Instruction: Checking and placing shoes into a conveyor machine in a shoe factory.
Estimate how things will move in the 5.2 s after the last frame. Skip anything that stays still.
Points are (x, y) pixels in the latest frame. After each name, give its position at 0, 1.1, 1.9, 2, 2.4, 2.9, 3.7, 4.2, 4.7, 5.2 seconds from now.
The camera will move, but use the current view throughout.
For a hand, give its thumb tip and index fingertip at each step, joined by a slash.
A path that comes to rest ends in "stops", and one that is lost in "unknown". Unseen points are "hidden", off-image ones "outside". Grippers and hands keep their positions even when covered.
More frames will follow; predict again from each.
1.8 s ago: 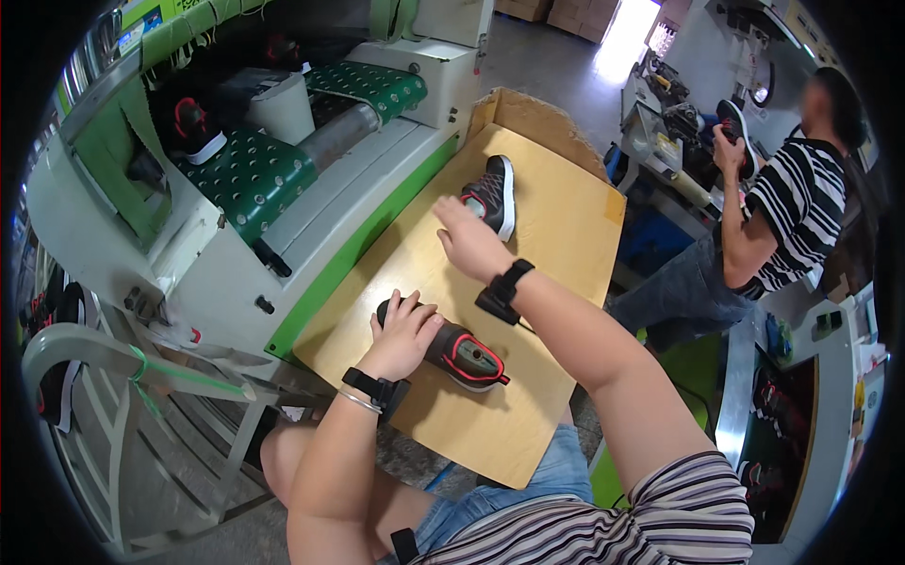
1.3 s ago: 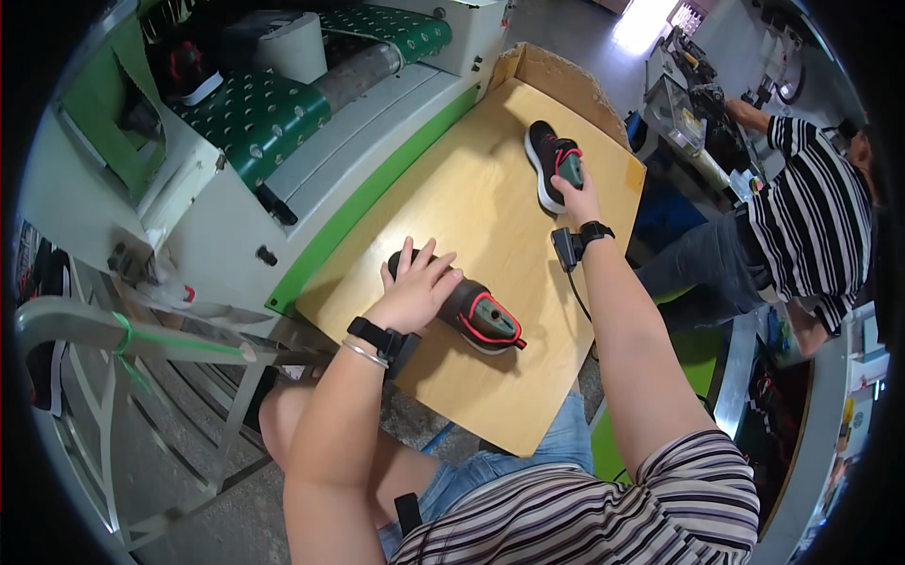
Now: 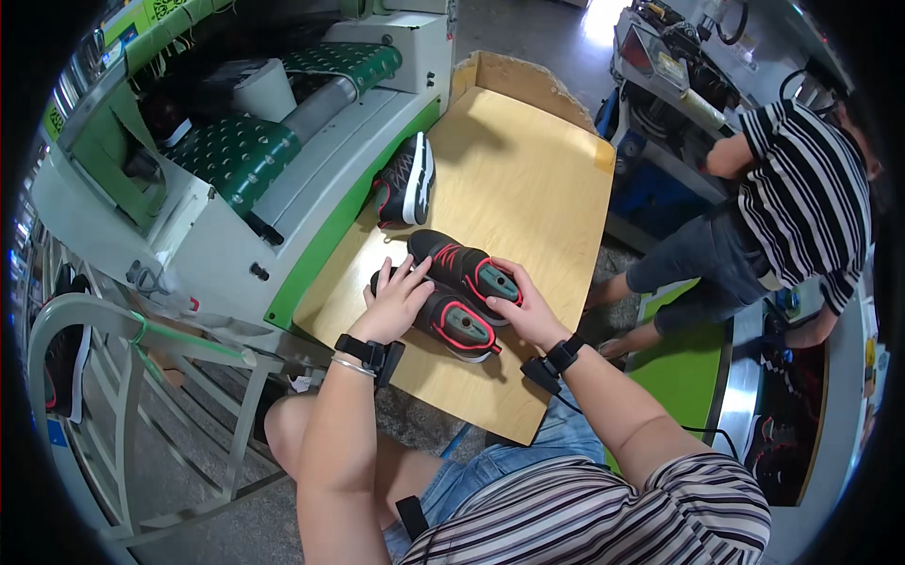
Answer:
black sneaker with red trim: (464, 271) (468, 274) (468, 274) (468, 274) (460, 272) (347, 29) (303, 54) (303, 54) (303, 54) hidden
black sneaker with red trim: (404, 181) (410, 179) (454, 168) (419, 160) (234, 142) (189, 134) stops
black sneaker with red trim: hidden hidden hidden hidden hidden hidden (460, 112) (454, 122) (478, 199) (463, 272)
left hand: (427, 288)/(427, 263) (426, 290)/(418, 266) (388, 211)/(403, 207) (380, 206)/(421, 204) (229, 180)/(272, 145) (308, 196)/(329, 183) (455, 289)/(450, 271) (459, 291)/(458, 274) (456, 291)/(433, 242) (459, 279)/(443, 248)
right hand: (489, 302)/(493, 261) (443, 219)/(406, 197) (469, 166)/(467, 161) (466, 176)/(458, 155) (487, 299)/(493, 259) (378, 22)/outside (473, 145)/(483, 123) (453, 123)/(488, 96) (499, 233)/(503, 164) (483, 306)/(488, 270)

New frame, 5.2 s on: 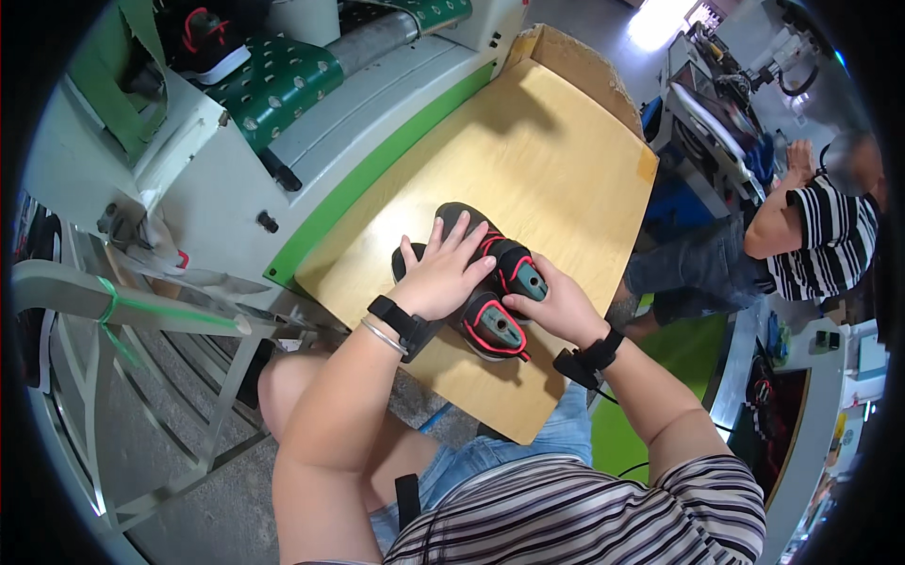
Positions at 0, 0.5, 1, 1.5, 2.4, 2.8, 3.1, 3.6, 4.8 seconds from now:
black sneaker with red trim: (493, 254) (496, 253) (500, 263) (500, 263) (493, 256) outside outside outside outside
black sneaker with red trim: hidden (470, 139) (470, 139) (528, 151) (271, 56) (237, 33) stops
right hand: (511, 296)/(521, 257) (507, 299)/(519, 260) (501, 190)/(491, 156) (506, 177)/(552, 151) (526, 285)/(537, 243) outside (415, 1)/outside (477, 222)/(470, 175) (529, 230)/(533, 205)

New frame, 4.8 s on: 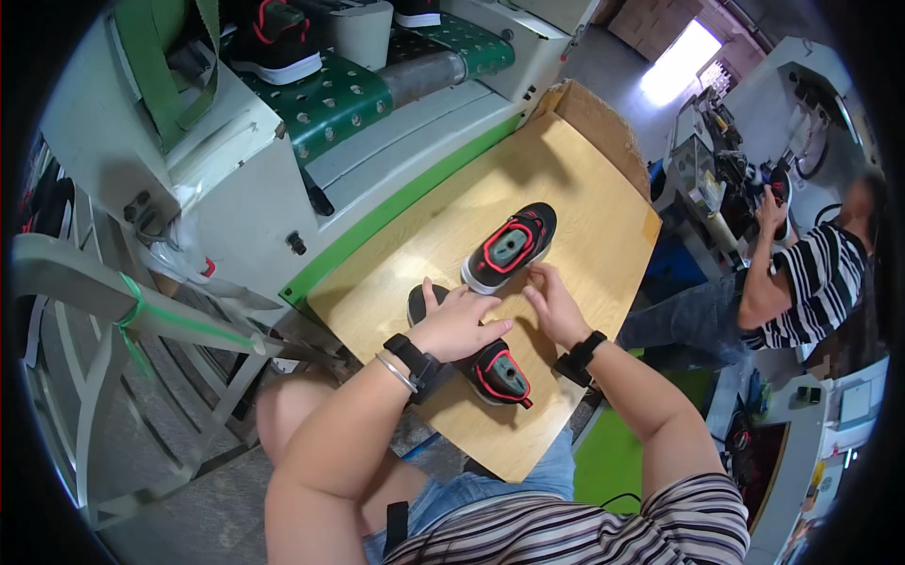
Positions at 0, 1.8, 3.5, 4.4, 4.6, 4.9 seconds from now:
black sneaker with red trim: (509, 247) (513, 309) (504, 315) outside stops
black sneaker with red trim: hidden (534, 179) (341, 93) (296, 56) stops
right hand: (525, 285)/(530, 262) (507, 332)/(530, 296) (527, 345)/(546, 294) (461, 95)/(464, 46) (452, 242)/(441, 196) (496, 284)/(484, 243)

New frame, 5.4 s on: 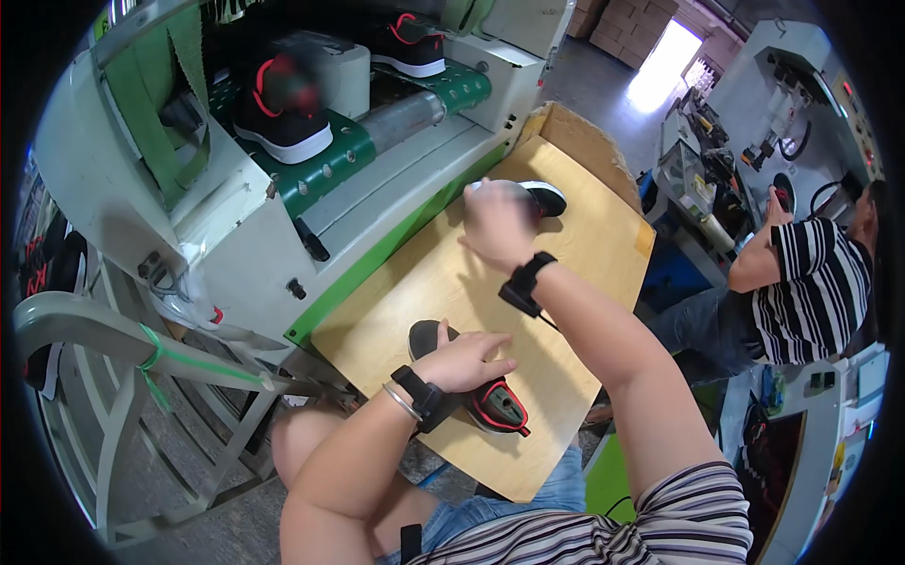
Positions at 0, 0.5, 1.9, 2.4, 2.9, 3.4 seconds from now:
black sneaker with red trim: (477, 387) (477, 387) (495, 339) (426, 70) stops
black sneaker with red trim: (518, 202) (517, 230) (324, 148) (307, 140) stops
black sneaker with red trim: hidden hidden hidden (467, 241) (483, 278) (494, 325)
left hand: (515, 365)/(504, 338) (521, 364)/(510, 336) (325, 189)/(373, 168) (415, 242)/(400, 224) (431, 282)/(412, 255) (426, 290)/(417, 271)
right hand: (463, 237)/(472, 188) (513, 231)/(536, 214) (545, 336)/(544, 300) (460, 106)/(468, 58) (464, 265)/(490, 234) (451, 320)/(461, 279)

